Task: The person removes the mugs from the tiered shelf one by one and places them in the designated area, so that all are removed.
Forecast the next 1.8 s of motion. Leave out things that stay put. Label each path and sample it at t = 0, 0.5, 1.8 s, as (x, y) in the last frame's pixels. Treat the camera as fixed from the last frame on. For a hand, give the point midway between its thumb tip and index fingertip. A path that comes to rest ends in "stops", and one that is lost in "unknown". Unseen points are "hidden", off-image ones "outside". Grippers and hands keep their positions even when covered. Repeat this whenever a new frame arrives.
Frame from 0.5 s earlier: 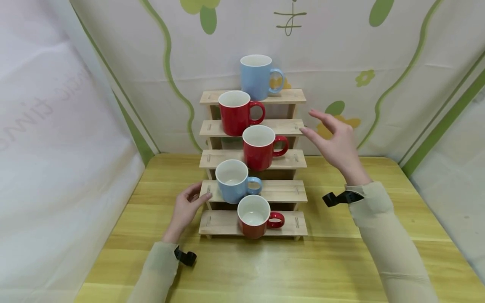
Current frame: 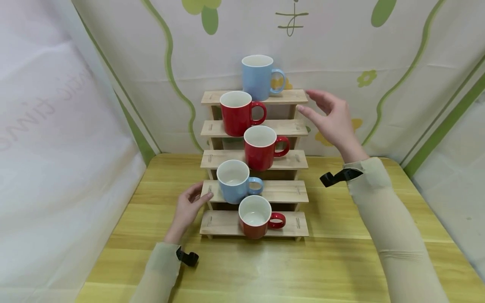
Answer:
right hand: (304, 97) (304, 86) (282, 71)

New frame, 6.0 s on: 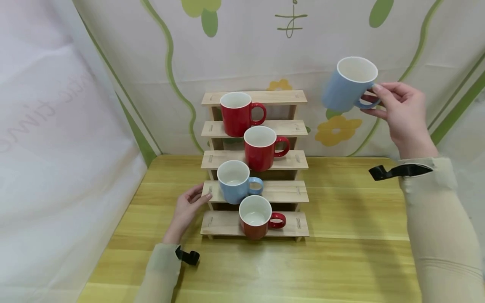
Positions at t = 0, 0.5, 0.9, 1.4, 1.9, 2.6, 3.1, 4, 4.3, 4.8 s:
light blue mug: (350, 84) (355, 109) (347, 127) (335, 143) (332, 150) (321, 160) (316, 164) stops
right hand: (375, 86) (379, 113) (368, 130) (354, 146) (349, 153) (335, 163) (331, 166) (331, 168) (335, 162) (344, 131)

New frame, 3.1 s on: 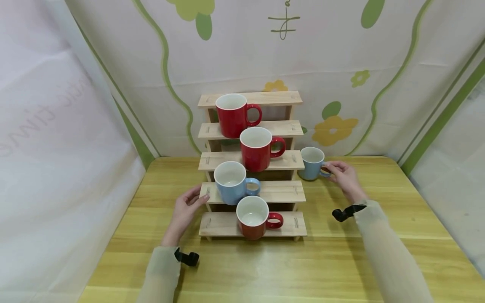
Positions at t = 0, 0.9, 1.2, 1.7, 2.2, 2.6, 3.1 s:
right hand: (327, 165) (328, 167) (331, 162) (339, 130) (316, 118) (291, 113) (266, 108)

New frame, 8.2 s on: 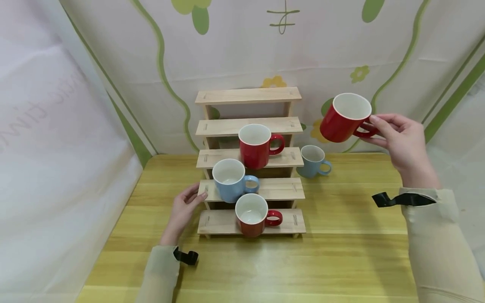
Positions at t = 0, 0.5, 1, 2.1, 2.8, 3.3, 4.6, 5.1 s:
red mug: (346, 117) (345, 127) (340, 141) (322, 180) (318, 185) stops
right hand: (373, 118) (372, 128) (364, 143) (342, 182) (336, 188) (337, 187) (354, 159) (341, 154)

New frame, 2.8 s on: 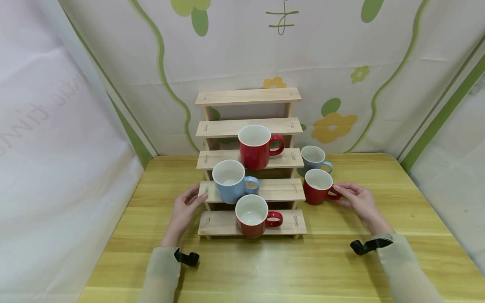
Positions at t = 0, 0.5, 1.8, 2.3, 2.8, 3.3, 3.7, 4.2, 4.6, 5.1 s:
right hand: (336, 189) (337, 187) (354, 160) (341, 154) (313, 154) (293, 145) (284, 137) (277, 134) (273, 136) (272, 137)

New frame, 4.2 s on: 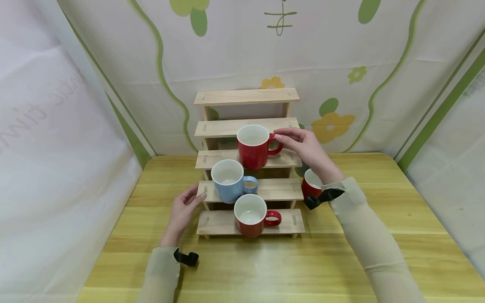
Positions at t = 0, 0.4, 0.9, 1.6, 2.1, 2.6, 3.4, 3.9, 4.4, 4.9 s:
red mug: (254, 146) (254, 147) (254, 147) (256, 145) (259, 145) (266, 145) (292, 149) (315, 147) (342, 138) (355, 131)
right hand: (276, 134) (272, 136) (271, 136) (274, 138) (279, 142) (287, 145) (317, 150) (341, 150) (370, 143) (382, 135)

